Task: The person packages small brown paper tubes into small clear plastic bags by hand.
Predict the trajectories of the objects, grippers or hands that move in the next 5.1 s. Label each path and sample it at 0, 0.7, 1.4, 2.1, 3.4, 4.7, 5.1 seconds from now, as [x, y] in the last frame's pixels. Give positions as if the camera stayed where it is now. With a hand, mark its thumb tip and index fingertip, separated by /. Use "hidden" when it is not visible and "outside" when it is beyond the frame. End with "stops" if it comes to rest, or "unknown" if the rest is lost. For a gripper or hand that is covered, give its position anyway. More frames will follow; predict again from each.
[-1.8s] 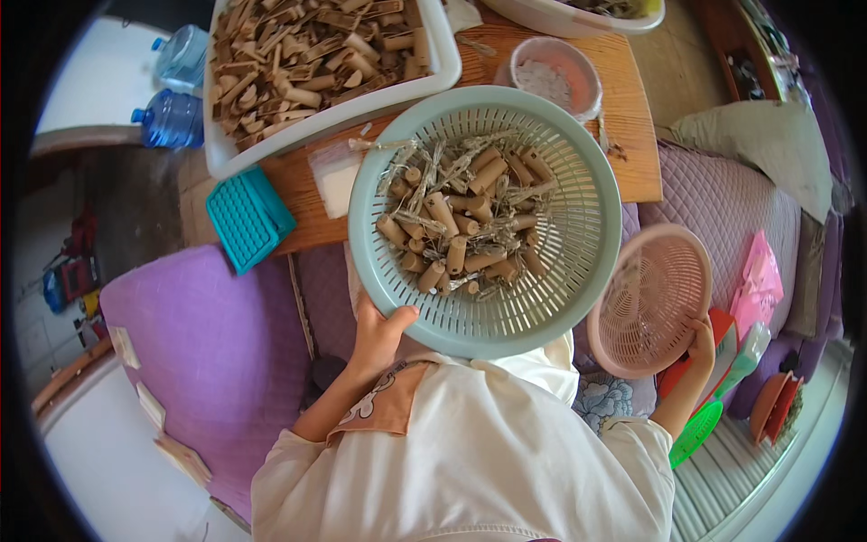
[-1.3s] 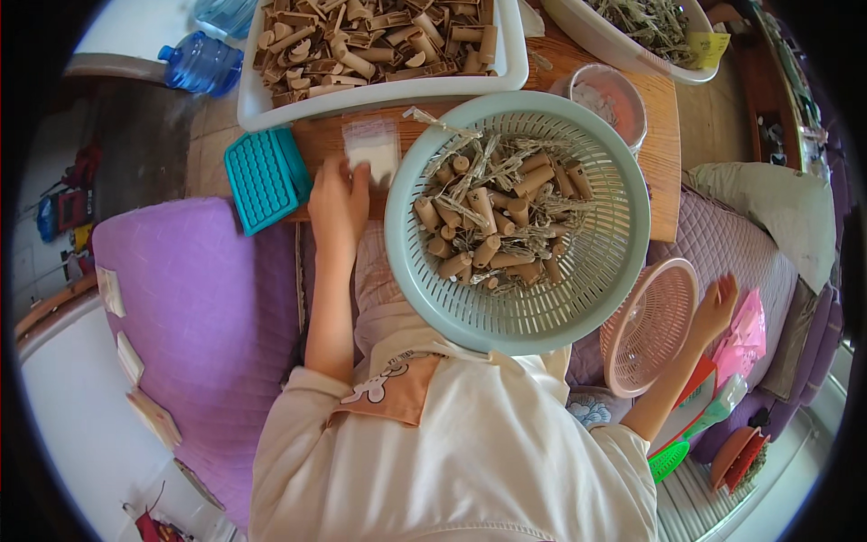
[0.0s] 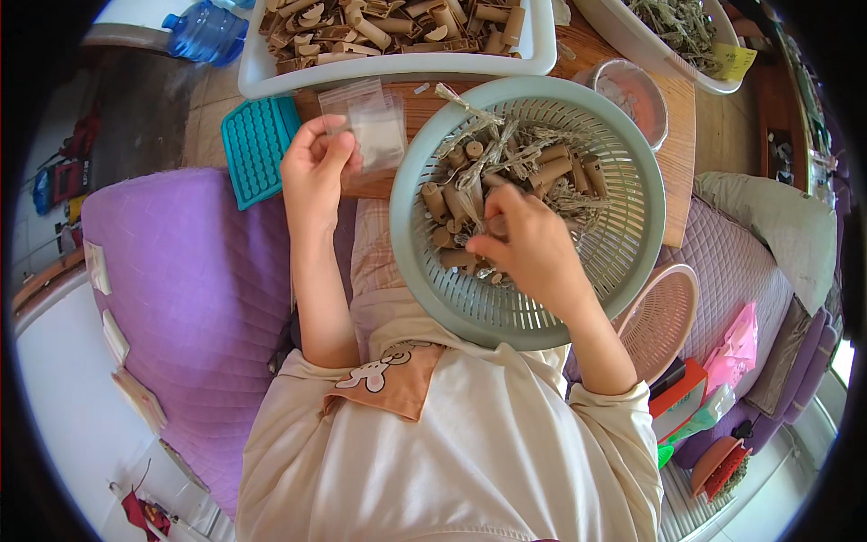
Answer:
brown tube with bundled string: hidden [607, 234] [612, 210] [600, 202] [579, 204] [551, 229] [548, 233]
small clear plastic bag: [358, 119] [515, 306] [511, 296] [498, 291] [499, 209] [517, 226] [524, 242]
left hand: [350, 132]/[343, 122] [535, 321]/[558, 242] [515, 240]/[542, 228] [525, 249]/[542, 227] [485, 210]/[474, 179] [531, 256]/[531, 193] [545, 270]/[541, 200]
right hand: [478, 242]/[500, 215] [671, 215]/[622, 187] [657, 198]/[615, 168] [628, 196]/[610, 165] [582, 219]/[580, 176] [569, 233]/[563, 205] [558, 233]/[576, 201]

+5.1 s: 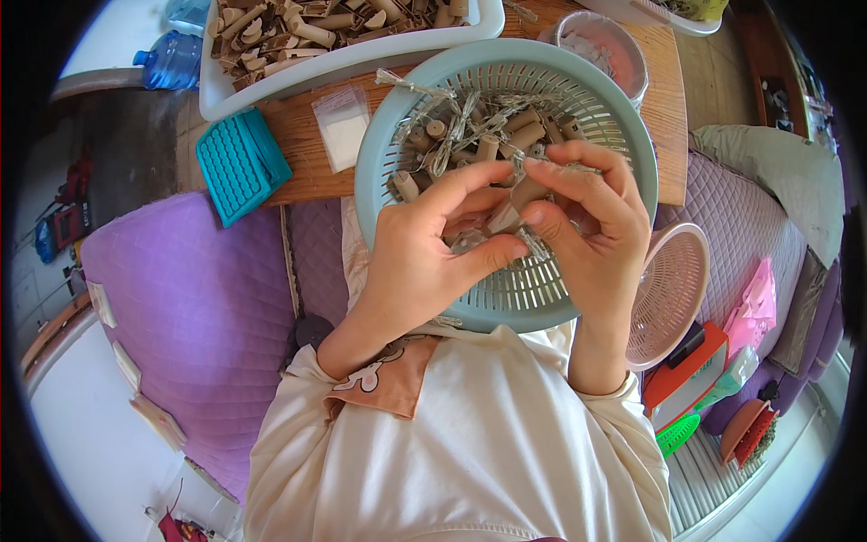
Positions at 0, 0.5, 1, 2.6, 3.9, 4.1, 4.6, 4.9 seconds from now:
brown tube with bundled string: [516, 206] [480, 240] hidden hidden [643, 293] stops
small clear plastic bag: [490, 220] [501, 209] [497, 188] hidden [643, 296] stops
brown tube with bundled string: hidden hidden hidden hidden [525, 178] [525, 176] [520, 211] [509, 241]
left hand: [520, 247]/[505, 171] [499, 198]/[475, 125] [486, 184]/[465, 134] [454, 276]/[442, 247] [462, 318]/[461, 282] [456, 309]/[458, 289] [444, 250]/[437, 245] [397, 209]/[391, 203]
right hand: [528, 204]/[541, 166] [495, 225]/[507, 187] [516, 190]/[500, 158] [686, 249]/[689, 250] [502, 209]/[528, 144] [502, 203]/[539, 136] [485, 233]/[515, 191] [484, 262]/[506, 210]

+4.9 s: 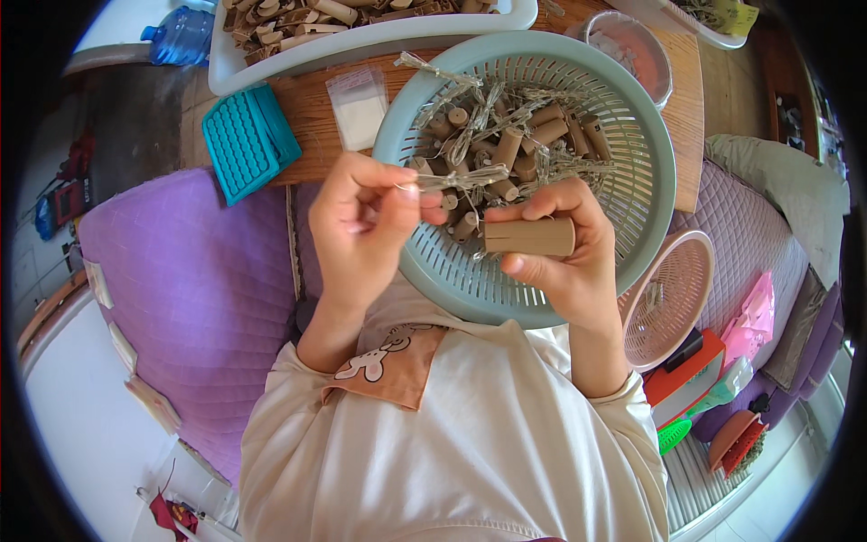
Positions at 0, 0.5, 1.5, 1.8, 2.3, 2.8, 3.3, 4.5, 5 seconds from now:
brown tube with bundled string: [530, 237] [605, 184] [540, 179] [544, 171] [542, 171] [543, 171] [548, 168] [475, 186] [500, 177]
small clear plastic bag: [358, 108] [358, 108] [358, 109] [359, 108] [359, 109] [353, 106] [345, 105] [442, 195] [500, 148]
left hand: [416, 197]/[410, 190] [469, 257]/[465, 245] [350, 114]/[330, 112] [342, 117]/[324, 110] [342, 115]/[318, 107] [330, 109]/[331, 111] [335, 115]/[342, 108] [472, 214]/[461, 154] [498, 184]/[494, 137]
right hand: [503, 257]/[528, 205] [638, 221]/[582, 156] [550, 200]/[551, 147] [551, 191]/[553, 142] [549, 192]/[549, 143] [551, 192]/[551, 145] [556, 181]/[558, 137] [504, 187]/[494, 151] [527, 184]/[520, 128]

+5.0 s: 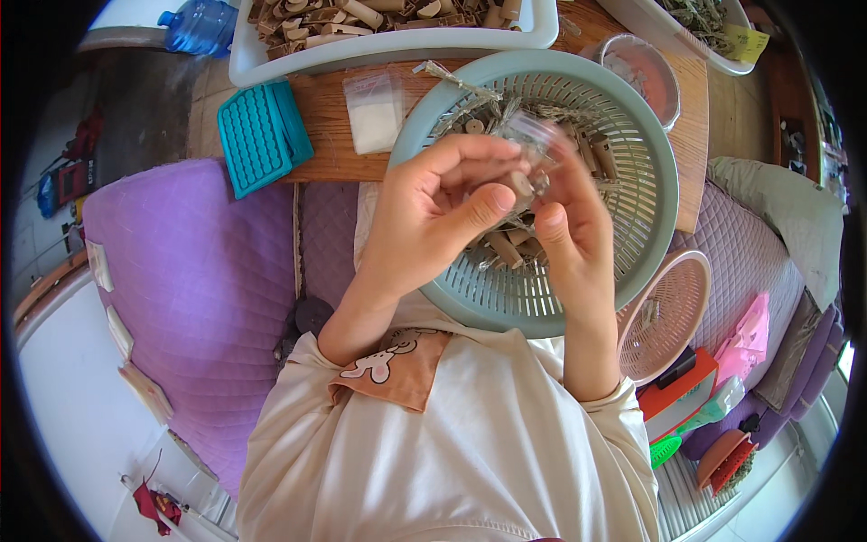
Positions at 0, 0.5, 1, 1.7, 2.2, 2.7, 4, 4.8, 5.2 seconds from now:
brown tube with bundled string: [516, 190] [513, 218] [509, 246] [552, 275] [614, 283] hidden hidden hidden hidden
small clear plastic bag: [519, 163] [516, 207] [510, 242] [555, 262] [614, 274] hidden hidden hidden hidden
brown tube with bundled string: hidden hidden hidden hidden hidden hidden [506, 206] [562, 214] [570, 211]
left hand: [516, 197]/[512, 152] [508, 194]/[505, 156] [476, 154]/[483, 140] [543, 218]/[531, 212] [523, 233]/[512, 226] [464, 193]/[481, 165] [489, 212]/[500, 212] [392, 126]/[367, 124] [379, 113]/[363, 106]
right hand: [543, 199]/[537, 144] [536, 197]/[529, 161] [531, 231]/[528, 205] [598, 245]/[585, 227] [635, 257]/[664, 269] [629, 217]/[643, 192] [576, 239]/[573, 215] [599, 195]/[587, 188] [613, 185]/[596, 170]

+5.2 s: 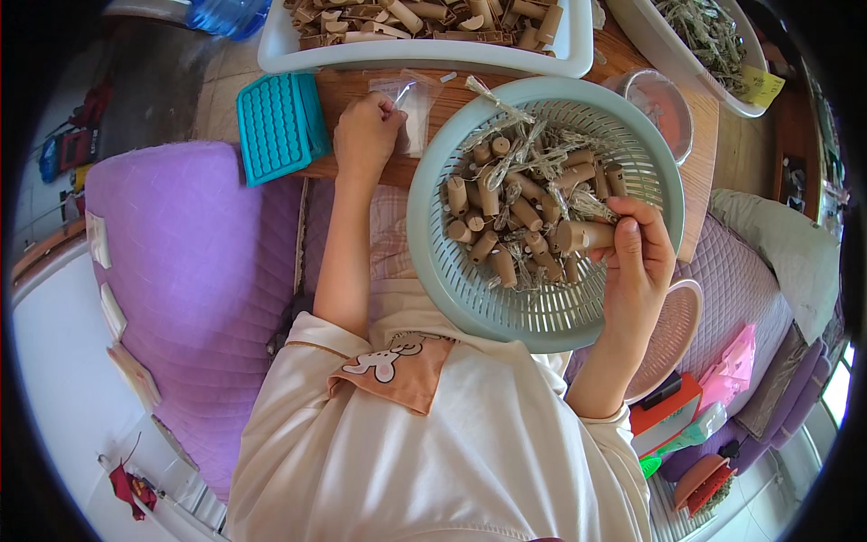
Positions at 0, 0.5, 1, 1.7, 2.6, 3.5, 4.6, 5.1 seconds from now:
brown tube with bundled string: [585, 236] [590, 222] [551, 215] [551, 229] [520, 202] hidden [570, 293] [573, 360]
small clear plastic bag: [406, 108] [403, 117] [435, 151] [479, 221] [524, 195] [559, 218] [567, 285] [577, 352]
left hand: [400, 117]/[385, 108] [386, 107]/[384, 98] [404, 175]/[391, 134] [476, 248]/[482, 192] [545, 239]/[541, 175] [547, 220]/[547, 190] [559, 223]/[545, 219] [539, 297]/[543, 309]
right hand: [627, 215]/[613, 199] [618, 211]/[607, 198] [591, 207]/[591, 191] [595, 198]/[583, 190] [553, 201]/[566, 180] [565, 214]/[552, 179] [622, 262]/[577, 216] [634, 348]/[606, 358]

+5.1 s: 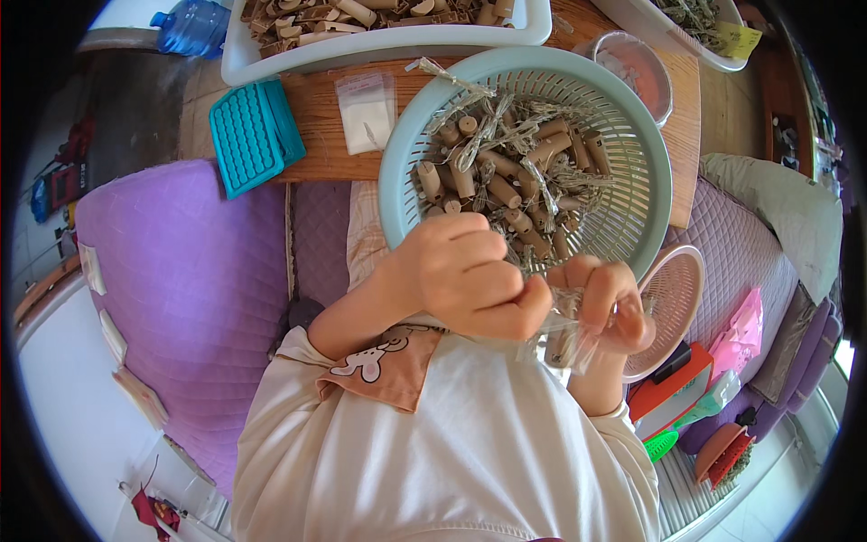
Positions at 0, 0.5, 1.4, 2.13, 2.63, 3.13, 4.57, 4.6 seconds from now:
brown tube with bundled string: hidden hidden [548, 264] [564, 207] [543, 191] [581, 162] [565, 175] [565, 176]
left hand: [521, 275]/[525, 287] [383, 193]/[386, 200] [503, 220]/[493, 201] [451, 184]/[474, 190] [493, 217]/[485, 210] [357, 101]/[333, 110] [338, 99]/[330, 98] [338, 99]/[329, 96]
right hand: [628, 321]/[600, 334] [680, 277]/[681, 270] [546, 277]/[549, 241] [559, 242]/[580, 229] [550, 206]/[572, 171] [586, 188]/[590, 154] [575, 194]/[574, 166] [575, 194]/[575, 166]

